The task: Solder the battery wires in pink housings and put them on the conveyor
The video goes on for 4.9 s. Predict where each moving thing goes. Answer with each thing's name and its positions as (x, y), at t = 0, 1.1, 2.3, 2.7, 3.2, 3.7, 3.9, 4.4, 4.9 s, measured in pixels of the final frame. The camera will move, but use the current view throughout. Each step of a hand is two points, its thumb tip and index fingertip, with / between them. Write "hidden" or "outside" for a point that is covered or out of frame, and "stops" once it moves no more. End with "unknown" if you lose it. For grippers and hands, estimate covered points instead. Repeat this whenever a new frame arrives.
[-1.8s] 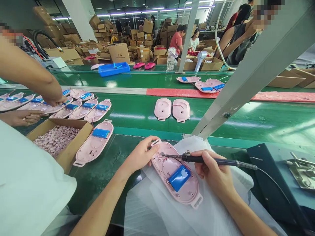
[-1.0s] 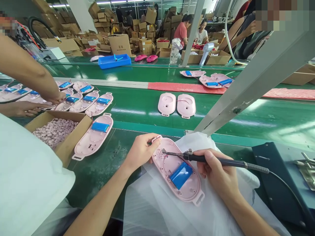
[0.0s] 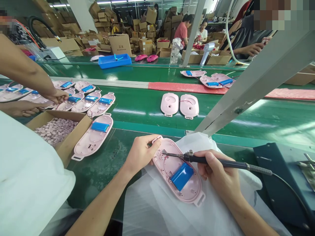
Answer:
black soldering iron: (213, 161) (213, 161) (214, 161) (214, 161) (216, 160) (222, 158) (229, 160) (239, 157) (231, 155)
pink housing with blue battery: (178, 172) (179, 172) (179, 172) (179, 171) (179, 172) (146, 123) (145, 96) (156, 94) (160, 101)
left hand: (163, 140)/(163, 147) (163, 140)/(163, 147) (163, 140)/(163, 147) (163, 140)/(162, 148) (162, 139)/(161, 147) (123, 113)/(125, 117) (127, 93)/(128, 93) (146, 103)/(146, 107) (144, 109)/(145, 112)
right hand: (206, 152)/(195, 157) (205, 152)/(193, 158) (205, 152)/(193, 158) (207, 151)/(195, 157) (209, 151)/(195, 156) (225, 149)/(201, 154) (239, 152)/(204, 154) (260, 150)/(210, 148) (245, 146)/(205, 147)

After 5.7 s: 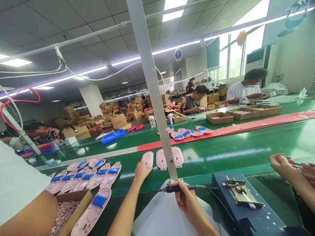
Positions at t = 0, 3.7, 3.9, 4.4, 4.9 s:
black soldering iron: (179, 188) (176, 187) (175, 190) (175, 194) (175, 195)
pink housing with blue battery: (148, 159) (160, 216) (158, 220) stops
left hand: (150, 168)/(145, 162) (150, 197)/(147, 190) (147, 204)/(145, 192) (147, 206)/(147, 194) (147, 206)/(147, 196)
right hand: (178, 180)/(171, 186) (178, 181)/(171, 186) (178, 184)/(172, 187) (173, 188)/(169, 194) (173, 188)/(170, 195)

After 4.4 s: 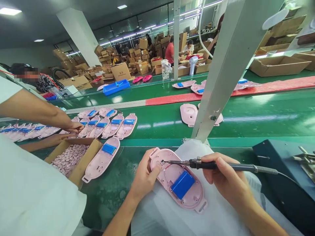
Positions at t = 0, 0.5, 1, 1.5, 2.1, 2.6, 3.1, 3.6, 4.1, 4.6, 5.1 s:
black soldering iron: (217, 165) (216, 165) (214, 166) (215, 177) (211, 184) (211, 185) (211, 185) (210, 185) (218, 180) (229, 172) (240, 169)
pink housing with blue battery: (178, 180) (179, 180) (178, 179) (178, 179) (178, 179) (178, 179) (178, 180) (178, 180) (178, 180) (177, 183) (150, 138)
left hand: (162, 164)/(160, 151) (161, 164)/(160, 152) (161, 165)/(161, 152) (162, 166)/(161, 154) (160, 167)/(161, 154) (160, 166)/(160, 154) (161, 167)/(161, 154) (161, 166)/(160, 153) (154, 160)/(160, 152) (154, 151)/(153, 161) (135, 130)/(133, 136)
right hand: (216, 158)/(201, 161) (214, 157)/(200, 162) (211, 159)/(198, 163) (205, 168)/(195, 173) (204, 179)/(190, 178) (201, 178)/(189, 179) (199, 178)/(186, 180) (199, 179)/(187, 180) (207, 172)/(196, 173) (214, 160)/(202, 164) (241, 159)/(214, 160)

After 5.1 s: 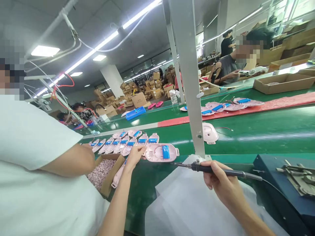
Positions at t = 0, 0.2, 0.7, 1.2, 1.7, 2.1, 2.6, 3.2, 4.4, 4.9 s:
black soldering iron: (214, 170) (215, 170) (215, 169) (210, 170) (209, 170) (202, 176) (196, 173) (196, 178) stops
pink housing with blue battery: (161, 153) (160, 138) (178, 136) (185, 136) stops
pink housing with blue battery: (152, 140) (152, 140) (152, 140) (151, 143) (147, 172) (154, 183) (151, 168) (155, 167) stops
left hand: (150, 146)/(149, 151) (154, 141)/(156, 141) (171, 142)/(173, 143) (150, 147)/(149, 151) (142, 155)/(141, 162) (168, 158)/(159, 167) (167, 159)/(161, 168) stops
right hand: (212, 162)/(200, 165) (214, 161)/(201, 166) (214, 162)/(201, 166) (208, 162)/(197, 165) (206, 167)/(197, 163) (200, 174)/(192, 171) (190, 170)/(189, 173) (188, 173)/(187, 177) (189, 174)/(185, 175) (188, 174)/(184, 174)

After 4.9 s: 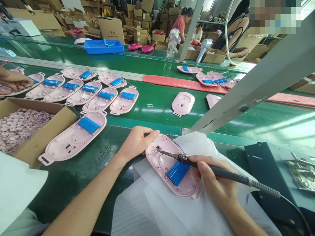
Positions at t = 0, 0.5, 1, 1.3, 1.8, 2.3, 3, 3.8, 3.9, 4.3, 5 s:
black soldering iron: (213, 169) (213, 169) (216, 169) (220, 167) (229, 162) (248, 167) (235, 164) (226, 162) (228, 162) (241, 164) (240, 159)
pink housing with blue battery: (173, 166) (173, 166) (175, 166) (177, 170) (165, 124) (165, 98) (177, 100) stops
pink housing with blue battery: (124, 100) (124, 100) (124, 100) (124, 100) (124, 100) (124, 100) (135, 100) (135, 101) (137, 102) (131, 142) hidden
left hand: (161, 131)/(146, 143) (161, 132)/(146, 143) (161, 131)/(145, 143) (161, 134)/(146, 143) (135, 113)/(132, 125) (153, 112)/(161, 108) (130, 109)/(119, 104) (128, 104)/(124, 106) (126, 102)/(123, 104) (108, 119)/(100, 115) (144, 150)/(148, 149)
right hand: (196, 160)/(188, 160) (196, 160)/(189, 161) (198, 158)/(191, 160) (208, 157)/(198, 158) (227, 154)/(207, 154) (269, 160)/(221, 160) (249, 160)/(206, 157) (238, 158)/(202, 155) (240, 158)/(202, 155) (251, 161)/(211, 154) (258, 156)/(219, 147)

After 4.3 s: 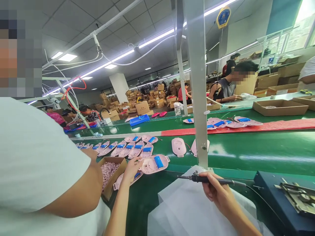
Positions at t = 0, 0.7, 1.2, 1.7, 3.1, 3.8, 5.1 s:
black soldering iron: (211, 180) (209, 176) (209, 176) (201, 184) (195, 190) (197, 191) (202, 185)
pink housing with blue battery: (155, 164) (183, 201) stops
left hand: (147, 160)/(143, 160) (163, 176)/(166, 177) (172, 200)/(173, 190) (184, 229)/(172, 190) (182, 216)/(173, 191) (182, 217)/(173, 192) (164, 175)/(164, 181)
right hand: (207, 174)/(199, 177) (209, 171)/(202, 172) (205, 170)/(198, 174) (192, 177)/(190, 185) (189, 186)/(187, 190) (190, 187)/(188, 191) (196, 179)/(189, 177)

